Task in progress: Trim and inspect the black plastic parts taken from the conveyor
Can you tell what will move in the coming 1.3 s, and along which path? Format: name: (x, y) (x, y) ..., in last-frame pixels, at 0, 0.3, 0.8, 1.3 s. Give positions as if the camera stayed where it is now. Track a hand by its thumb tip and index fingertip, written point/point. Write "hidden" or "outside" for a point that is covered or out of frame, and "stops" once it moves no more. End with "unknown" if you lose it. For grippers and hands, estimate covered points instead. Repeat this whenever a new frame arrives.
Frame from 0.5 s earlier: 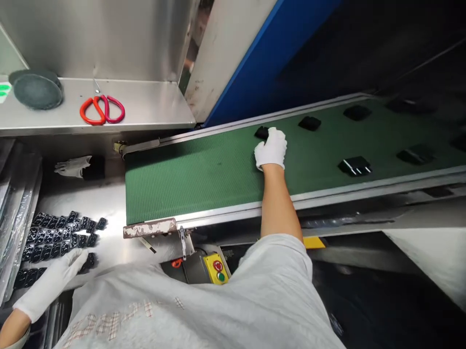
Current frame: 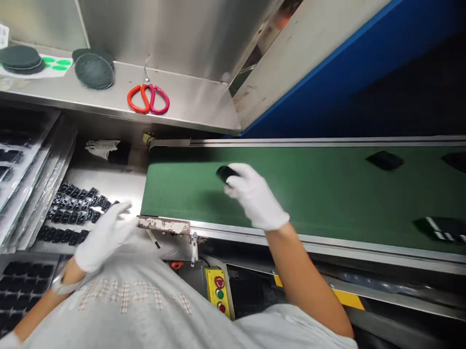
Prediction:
black plastic housing: (226, 174) (169, 238) (136, 251) (98, 239)
left hand: (134, 220)/(131, 203) (184, 254)/(173, 214) (156, 256)/(140, 229) (119, 239)/(103, 220)
right hand: (223, 176)/(223, 171) (163, 240)/(159, 224) unknown

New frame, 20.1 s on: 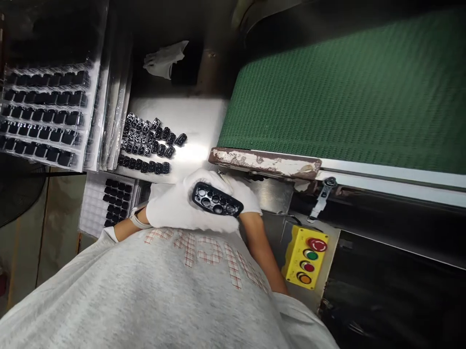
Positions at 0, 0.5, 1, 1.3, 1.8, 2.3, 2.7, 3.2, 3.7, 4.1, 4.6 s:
black plastic housing: (217, 201) (214, 203) (212, 205) (212, 204) (214, 202) (211, 204) (208, 204) (197, 211) (202, 206) (213, 191) (208, 189)
left hand: (227, 237)/(214, 194) (223, 234)/(221, 201) (217, 225)/(222, 206) (213, 223)/(226, 197) (209, 227)/(219, 194) (203, 209)/(219, 196) (205, 210)/(222, 201) (195, 224)/(200, 218) (207, 204)/(207, 206) (156, 181)/(154, 178) (92, 178)/(95, 168)

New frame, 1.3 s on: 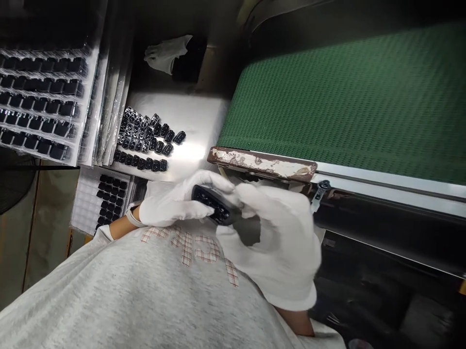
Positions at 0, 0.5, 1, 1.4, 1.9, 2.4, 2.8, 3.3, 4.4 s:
black plastic housing: (215, 204) (215, 202) (213, 204) (209, 203) (195, 210) (200, 204) (211, 190) (205, 188) (163, 175)
black plastic housing: (58, 151) (58, 151) (58, 151) (58, 151) (58, 151) (58, 151) (58, 151) (58, 151) (14, 142)
left hand: (215, 223)/(228, 197) (210, 227)/(220, 194) (204, 209)/(220, 195) (206, 209)/(222, 200) (193, 223)/(198, 216) (205, 202)/(204, 204) (153, 178)/(151, 175) (87, 173)/(90, 162) (30, 142)/(38, 134)
right hand: (224, 220)/(237, 189) (212, 203)/(223, 189) (210, 204)/(223, 192) (211, 204)/(212, 190) (196, 212)/(187, 198) (198, 207)/(190, 196) (208, 196)/(209, 186) (202, 187)/(206, 182) (157, 173)/(166, 171)

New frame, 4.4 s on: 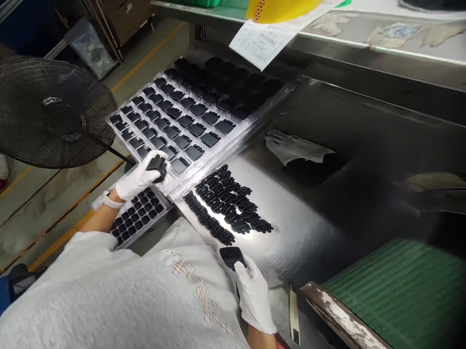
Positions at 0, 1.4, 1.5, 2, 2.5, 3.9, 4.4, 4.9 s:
black plastic housing: (232, 258) (223, 246) (223, 246) (231, 248) (232, 252) hidden (222, 248) (221, 244)
black plastic housing: (157, 168) (213, 201) (213, 203) (212, 209) (215, 218) (219, 227) (183, 183) (165, 178)
left hand: (169, 175)/(170, 164) (211, 186)/(214, 185) (208, 184)/(212, 184) (237, 210)/(203, 193) (241, 206)/(225, 202) (238, 234)/(224, 209) (193, 188)/(192, 171) (157, 174)/(167, 178)
right hand: (234, 258)/(233, 250) (221, 245)/(223, 239) (221, 246)/(223, 239) (223, 247)/(223, 238) (223, 248)/(224, 241) (219, 250)/(224, 242) (223, 250)/(223, 241) (222, 246)/(221, 237)

